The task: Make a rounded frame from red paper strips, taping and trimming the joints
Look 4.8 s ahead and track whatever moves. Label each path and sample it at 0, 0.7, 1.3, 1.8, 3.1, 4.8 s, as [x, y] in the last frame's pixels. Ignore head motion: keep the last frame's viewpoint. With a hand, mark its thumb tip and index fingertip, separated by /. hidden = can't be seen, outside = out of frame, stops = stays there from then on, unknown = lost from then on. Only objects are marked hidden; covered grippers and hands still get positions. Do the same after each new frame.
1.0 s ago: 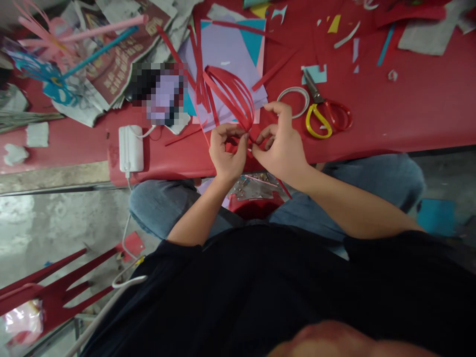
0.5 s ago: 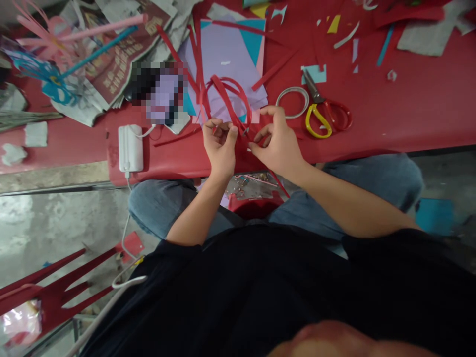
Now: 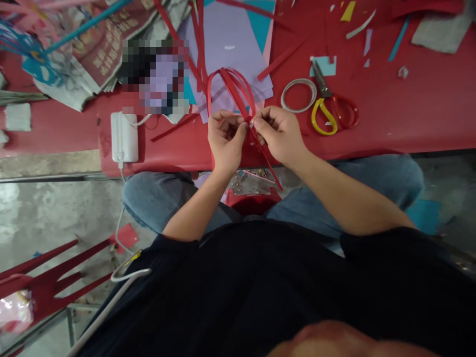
scissors with yellow and red handles: [329, 98] [329, 98] [329, 98] [329, 98] [329, 98] [354, 75]
left hand: [247, 125]/[231, 117] [247, 124]/[233, 119] [247, 126]/[234, 120] [243, 122]/[231, 119] [244, 122]/[246, 123] [242, 91]/[234, 103]
right hand: [251, 116]/[255, 127] [248, 116]/[249, 123] [248, 119]/[247, 122] [250, 120]/[249, 122] [252, 116]/[252, 121] [334, 88]/[336, 78]

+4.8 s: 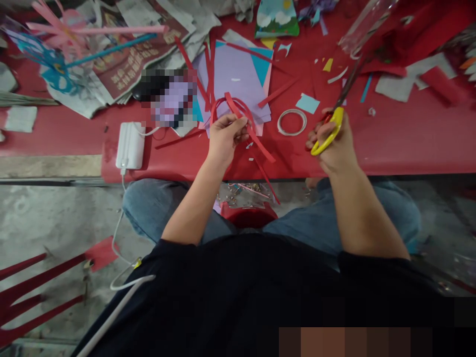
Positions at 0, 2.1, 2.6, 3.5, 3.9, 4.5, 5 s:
red paper strip frame: [237, 115] hidden [237, 121] [239, 124] [238, 128] [238, 127] [238, 114]
scissors with yellow and red handles: [336, 111] [272, 150] [272, 150] [282, 141] [310, 128] stops
right hand: [322, 120]/[322, 112] [264, 147]/[258, 156] [263, 147]/[258, 157] [277, 134]/[272, 147] [302, 134]/[315, 124] [251, 162]/[256, 161] [254, 156]/[254, 149]

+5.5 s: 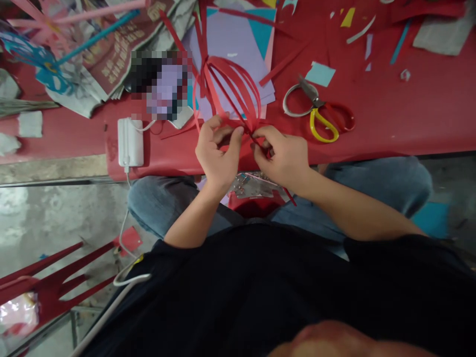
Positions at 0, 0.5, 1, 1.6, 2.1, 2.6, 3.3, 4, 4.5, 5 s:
red paper strip frame: [231, 92] [231, 91] [231, 90] [232, 87] [229, 86] [224, 93] [221, 84] [219, 40] [232, 36] [240, 86]
left hand: [240, 125]/[226, 119] [242, 129]/[211, 108] [244, 131]/[217, 111] [251, 141]/[223, 116] [246, 136]/[223, 117] [245, 136]/[221, 133] [233, 130]/[209, 128] unknown
right hand: [256, 147]/[251, 138] [256, 145]/[250, 137] [256, 144]/[250, 136] [257, 141]/[251, 134] [258, 145]/[248, 136] [255, 151]/[245, 139] [252, 155]/[249, 144] [264, 131]/[265, 122] [262, 123]/[266, 118] [260, 125]/[262, 121]

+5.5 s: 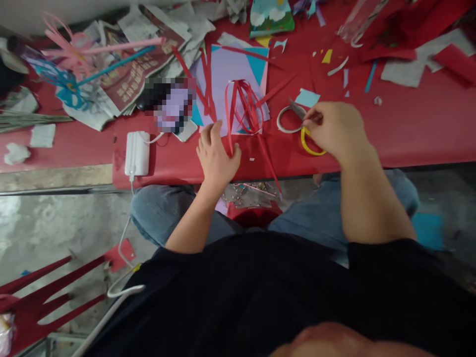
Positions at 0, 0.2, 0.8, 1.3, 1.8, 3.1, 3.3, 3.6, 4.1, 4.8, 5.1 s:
roll of white tape: [292, 119] [290, 119] [294, 103] [272, 145] [272, 138] [267, 140] [300, 106] [296, 117] stops
small piece of white tape: hidden hidden hidden hidden hidden hidden [223, 140] [234, 142] [255, 150] [259, 149] [260, 148]
left hand: [233, 148]/[223, 122] [245, 154]/[248, 146] [256, 159]/[255, 145] [260, 166]/[258, 143] [252, 164]/[250, 149] [243, 151]/[241, 157] [226, 140]/[226, 143] [233, 147]/[234, 142] [253, 163]/[257, 147] [257, 169]/[260, 150] [258, 170]/[260, 148]
right hand: [303, 125]/[301, 123] [290, 132]/[291, 129] [291, 123]/[291, 124] [260, 165]/[263, 165] [258, 155]/[261, 157] [259, 164]/[264, 166] [277, 132]/[282, 131] [276, 121]/[291, 125] [257, 155]/[260, 149] [259, 156]/[266, 150] [261, 157]/[272, 152]

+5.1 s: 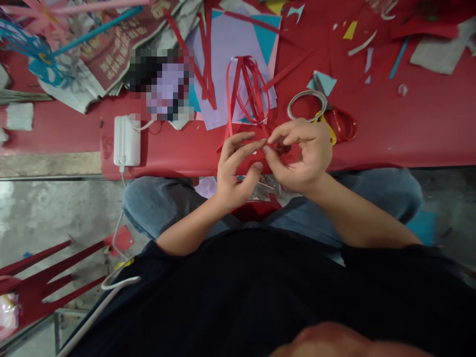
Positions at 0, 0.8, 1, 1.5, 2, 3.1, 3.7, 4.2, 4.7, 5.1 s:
left hand: [261, 167]/[266, 142] [274, 185]/[269, 142] [275, 187]/[269, 143] [273, 182]/[268, 139] [242, 165]/[267, 138] [254, 200]/[271, 145] [259, 208]/[268, 147] [258, 207]/[269, 144] [256, 204]/[271, 145] [254, 202]/[273, 157]
right hand: [266, 152]/[280, 147] [267, 155]/[288, 144] [270, 156]/[292, 153] [266, 154]/[277, 148] [269, 145]/[275, 140] [270, 158]/[276, 162] [268, 160]/[276, 163] [272, 156]/[276, 161] [273, 159]/[280, 166] [266, 161]/[263, 156]

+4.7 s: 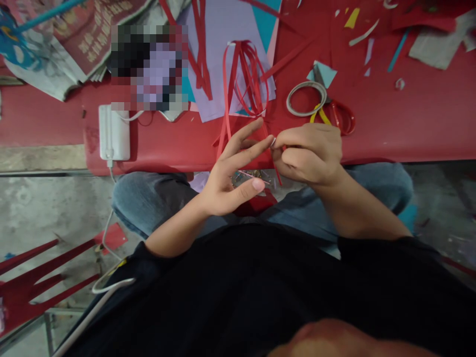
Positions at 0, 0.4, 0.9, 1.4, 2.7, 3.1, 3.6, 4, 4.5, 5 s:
small piece of white tape: [272, 141] [272, 141] [272, 141] [272, 141] hidden hidden [278, 142] [279, 145] [280, 148] [281, 148]
left hand: [256, 200]/[272, 138] [255, 198]/[274, 150] [259, 206]/[273, 160] [246, 202]/[272, 139] [259, 221]/[276, 150] [258, 220]/[274, 147] [264, 213]/[276, 144] [259, 213]/[276, 145] [259, 210]/[277, 148] [261, 203]/[281, 148]
right hand: [273, 153]/[281, 160] [267, 155]/[264, 149] [255, 173]/[268, 162] [286, 159]/[292, 145] [274, 165]/[285, 174] [275, 163]/[281, 170] [275, 154]/[275, 156] [277, 155]/[283, 149] [278, 154]/[277, 153] [279, 156]/[278, 152]

